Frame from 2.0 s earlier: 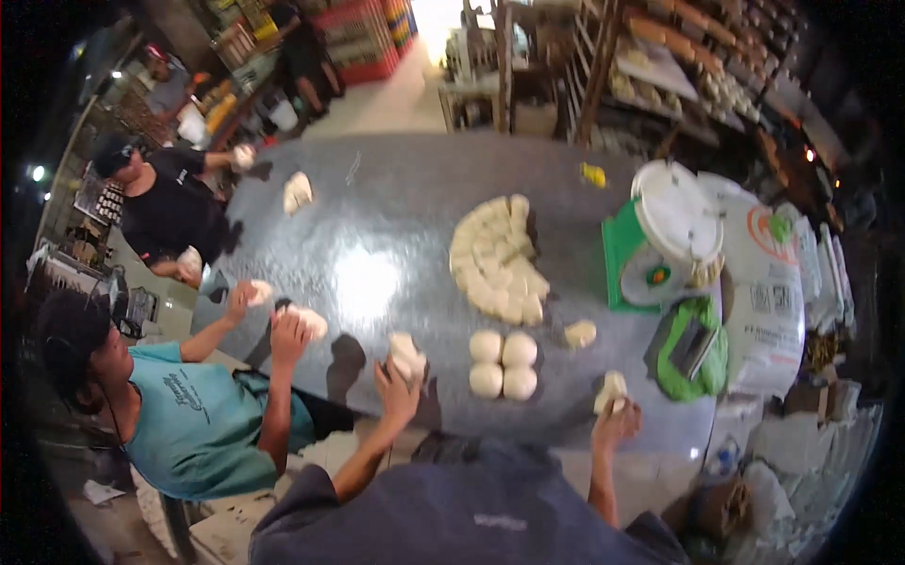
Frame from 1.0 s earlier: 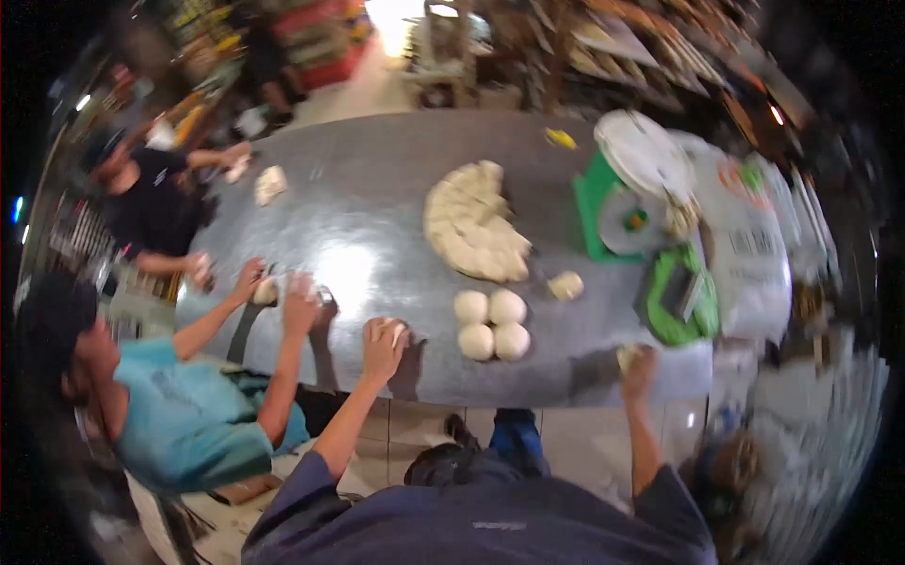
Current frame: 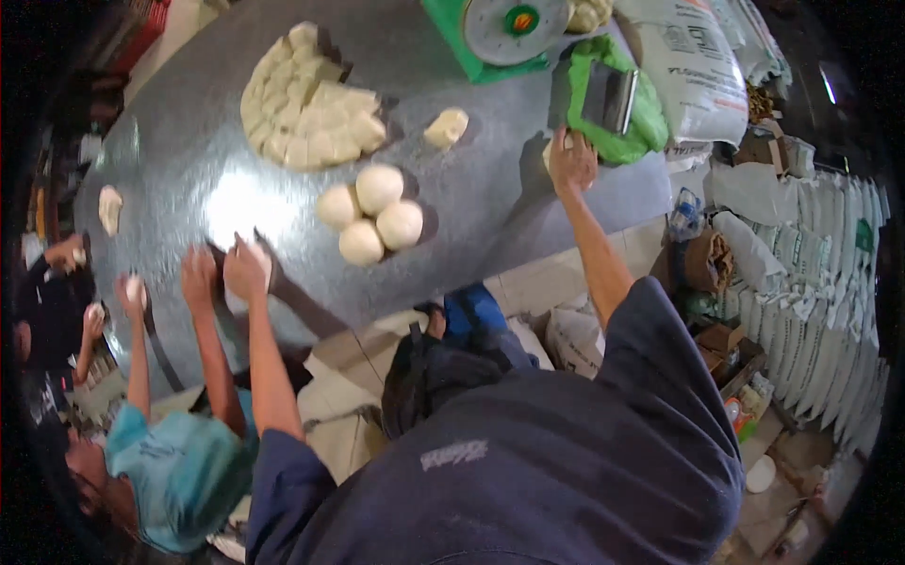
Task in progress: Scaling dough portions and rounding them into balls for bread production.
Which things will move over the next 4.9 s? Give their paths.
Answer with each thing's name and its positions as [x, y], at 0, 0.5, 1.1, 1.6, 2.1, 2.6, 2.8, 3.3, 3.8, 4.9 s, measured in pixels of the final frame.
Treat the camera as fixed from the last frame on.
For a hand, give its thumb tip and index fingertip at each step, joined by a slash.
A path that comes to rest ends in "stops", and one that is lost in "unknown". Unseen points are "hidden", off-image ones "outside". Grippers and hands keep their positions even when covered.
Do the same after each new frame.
dough ball: [254, 263] [266, 298] [290, 278] [305, 234] [284, 274] [323, 252] [349, 273] [396, 201] [419, 162] [419, 162]
dough ball: [559, 154] [565, 193] [548, 184] [476, 186] [549, 189] [480, 216] [461, 256] [394, 302] [434, 200] [439, 197]
left hand: [254, 253]/[252, 259] [255, 291]/[238, 294] [301, 272]/[281, 271] [321, 229]/[299, 224] [277, 255]/[263, 256] [333, 253]/[311, 243] [360, 287]/[318, 282] [400, 294]/[382, 262] [308, 257]/[306, 251] [348, 148]/[321, 150]
right hand: [557, 142]/[568, 147] [571, 190]/[578, 179] [544, 185]/[565, 186] [464, 183]/[481, 172] [556, 172]/[565, 167] [472, 213]/[484, 187] [452, 253]/[480, 219] [398, 291]/[413, 237] [439, 168]/[467, 148] [446, 127]/[470, 102]

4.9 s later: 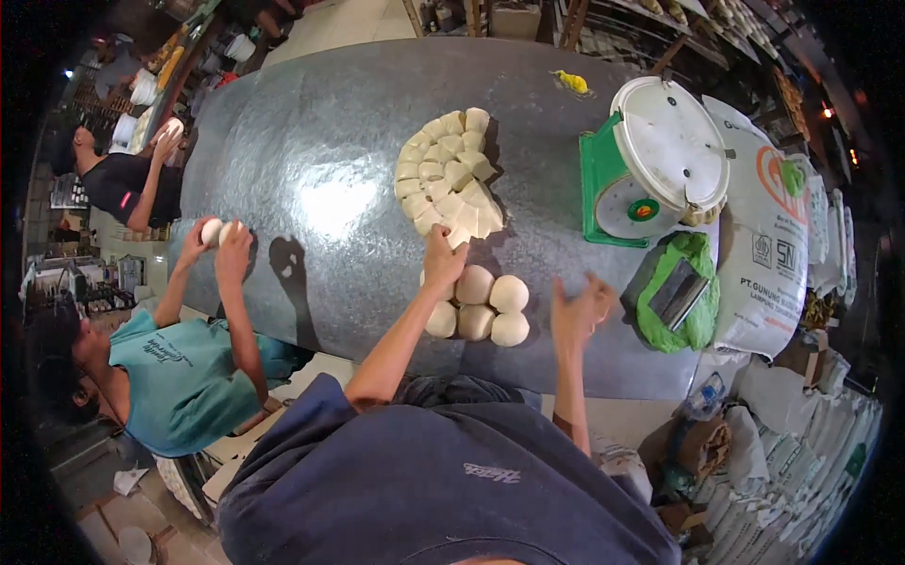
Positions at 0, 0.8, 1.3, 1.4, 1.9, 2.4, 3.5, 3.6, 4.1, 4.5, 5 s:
dough ball: [455, 237] [392, 289] [385, 253] [399, 259] [378, 294] [378, 303] [354, 294] [346, 295] [357, 315] [348, 257] [380, 320]
dough ball: hidden [594, 300] [599, 323] [600, 327] [604, 347] [588, 338] [582, 355] [591, 361] [587, 367] [612, 333] [563, 351]
left hand: [467, 241]/[445, 228] [412, 303]/[386, 283] [411, 237]/[404, 240] [410, 260]/[402, 261] [379, 291]/[367, 281] [394, 301]/[385, 295] [353, 288]/[343, 279] [342, 288]/[331, 280] [360, 296]/[351, 290] [364, 247]/[348, 240] [399, 327]/[385, 311]
right hand: [549, 279]/[577, 267] [574, 309]/[595, 295] [609, 278]/[624, 274] [609, 286]/[614, 285] [596, 345]/[612, 335] [600, 315]/[612, 318] [580, 354]/[583, 357] [592, 358]/[602, 356] [573, 350]/[587, 350] [623, 319]/[637, 326] [562, 343]/[579, 335]

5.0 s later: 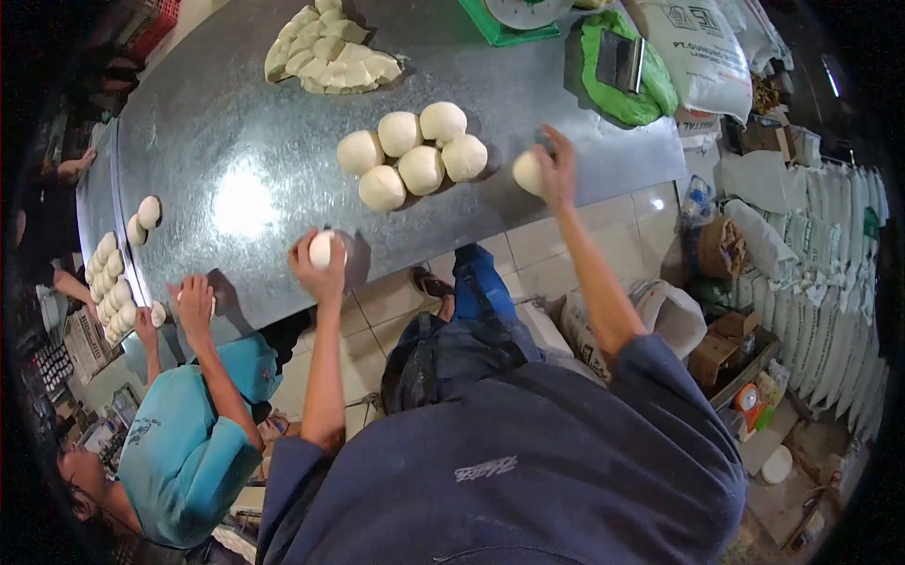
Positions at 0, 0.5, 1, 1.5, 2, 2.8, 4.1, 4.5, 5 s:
dough ball: [443, 123] [443, 123] [443, 123] [443, 123] [432, 139] hidden hidden hidden hidden
dough ball: [464, 157] [464, 157] [464, 157] [459, 163] [454, 170] [67, 179] hidden hidden hidden
dough ball: [325, 250] [276, 247] [334, 253] [491, 181] [484, 122] [70, 134] hidden hidden hidden
dough ball: [532, 172] [584, 169] [537, 194] [507, 223] [492, 154] [91, 177] hidden hidden hidden
left hand: [348, 246]/[326, 238] [269, 231]/[259, 230] [352, 242]/[325, 232] [457, 189]/[452, 125] [416, 206]/[364, 154] unknown
right hand: [526, 165]/[537, 148] [585, 143]/[594, 142] [530, 182]/[541, 160] [477, 213]/[513, 157] [479, 179]/[484, 109] [66, 173]/[88, 118] [374, 88]/[375, 56] [421, 115]/[426, 107] [438, 134]/[443, 131]

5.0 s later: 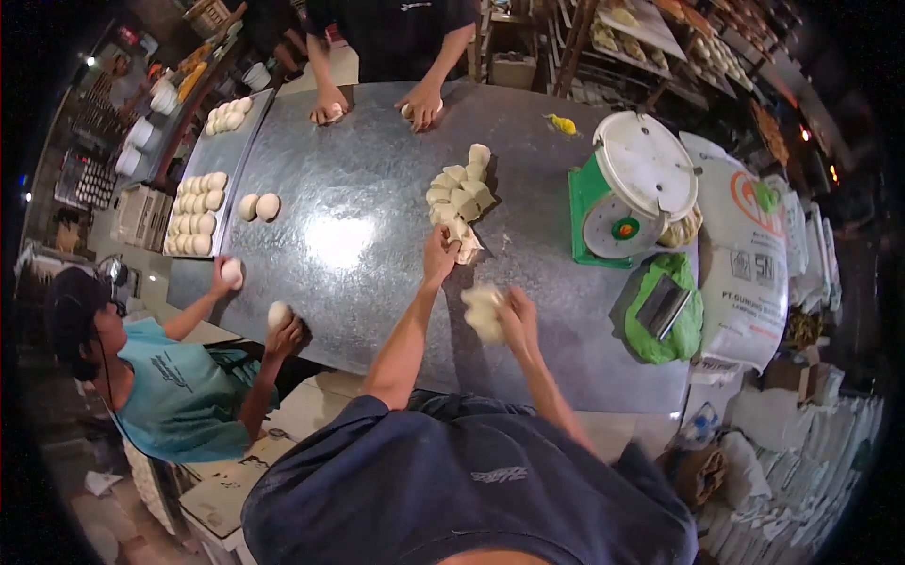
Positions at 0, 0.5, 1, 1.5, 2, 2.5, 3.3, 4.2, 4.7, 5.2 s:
dough ball: [461, 243] [407, 301] [422, 301] [396, 295] [396, 343] [376, 333] [405, 274] [423, 291] [445, 337] [386, 287]
dough ball: [485, 312] [547, 319] [559, 317] [578, 339] [545, 382] [584, 364] [582, 339] [570, 334] [525, 349] [575, 349]
left hand: [461, 243]/[453, 238] [405, 315]/[389, 304] [429, 298]/[421, 294] [403, 300]/[384, 283] [411, 331]/[403, 328] [372, 314]/[371, 306] [415, 272]/[401, 266] [430, 291]/[421, 283] [456, 345]/[443, 321] [395, 277]/[384, 269]
right hand: [502, 306]/[506, 305] [544, 339]/[564, 321] [566, 296]/[571, 309] [570, 348]/[585, 338] [542, 365]/[549, 366] [597, 340]/[602, 342] [592, 321]/[597, 324] [565, 328]/[573, 329] [526, 348]/[542, 339] [581, 335]/[588, 338]

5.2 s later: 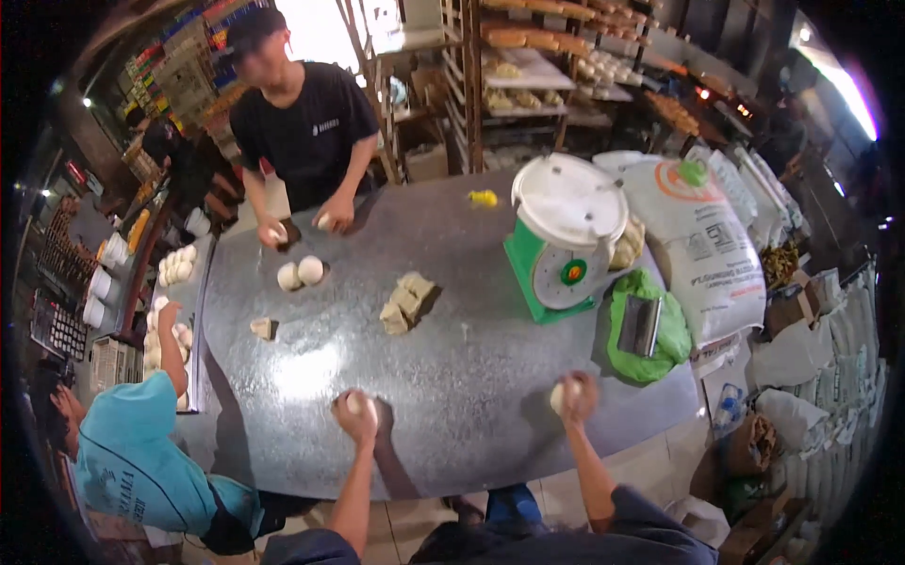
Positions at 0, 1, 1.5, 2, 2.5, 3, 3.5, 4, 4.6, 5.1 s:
dough ball: [361, 407] [454, 437] [414, 396] stops
dough ball: [566, 397] [493, 429] [448, 389] stops
dough ball: hidden hidden [397, 304] [368, 341] [294, 361] [343, 416] [349, 414] [345, 429] stops
dough ball: hidden hidden [416, 276] [403, 296] [441, 309] [528, 373] [520, 366] [551, 373] [567, 401] [557, 384]
left hand: [366, 395]/[353, 390] [467, 447]/[437, 413] [417, 401]/[393, 377] [357, 327]/[341, 325] [291, 357]/[271, 353] [357, 399]/[349, 404] [355, 419]/[346, 419] [354, 410]/[338, 406] [340, 423]/[333, 424] [353, 431]/[342, 432]
right hand: [566, 381]/[573, 381] [494, 438]/[513, 406] [457, 374]/[466, 349] [402, 304]/[402, 280] [439, 317]/[444, 292] [519, 356]/[534, 349] [520, 382]/[532, 382] [544, 367]/[547, 356] [565, 398]/[570, 380] [548, 378]/[561, 374]

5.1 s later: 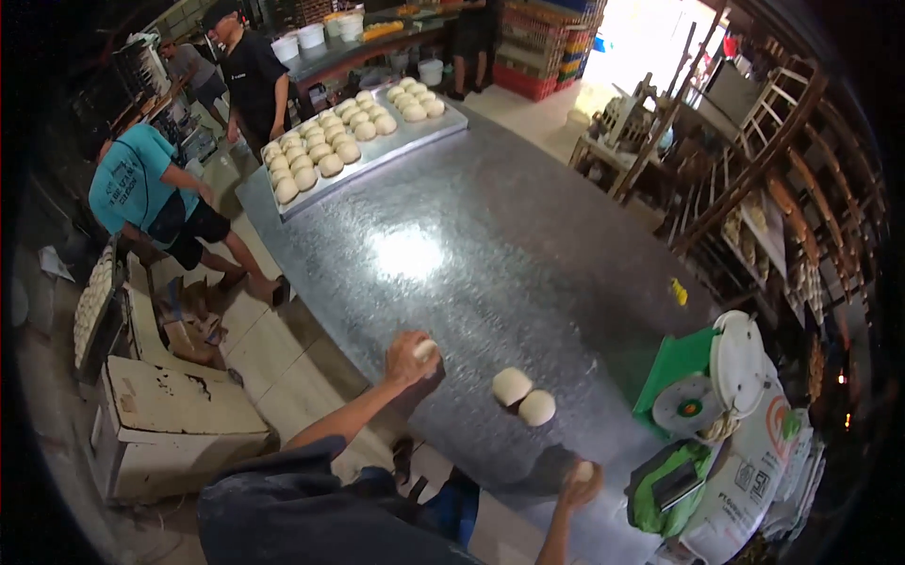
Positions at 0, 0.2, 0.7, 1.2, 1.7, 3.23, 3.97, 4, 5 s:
dough ball: [511, 386] [511, 386] [511, 386] [511, 386] [511, 386] [489, 249] [359, 165] [355, 167] hidden
dough ball: [537, 408] [537, 408] [537, 408] [537, 408] [537, 408] [511, 281] [490, 80] [473, 96] hidden
dough ball: [423, 352] [426, 365] [435, 320] [459, 399] [437, 345] [509, 218] [381, 153] [374, 153] hidden
dough ball: [583, 473] [589, 501] [612, 475] [568, 487] [576, 467] [541, 257] [507, 63] [488, 81] hidden
left hand: [432, 355]/[424, 346] [434, 363]/[426, 351] [449, 322]/[440, 310] [461, 409]/[462, 380] [451, 348]/[446, 337] [519, 223]/[502, 207] [381, 149]/[374, 144] [362, 153]/[351, 148] [304, 261]/[308, 265]
right hand: [584, 464]/[592, 470] [601, 483]/[613, 481] [629, 456]/[629, 466] [568, 474]/[591, 469] [587, 461]/[589, 462] [554, 254]/[557, 256] [491, 67]/[510, 79] [471, 87]/[491, 97] [434, 171]/[444, 177]

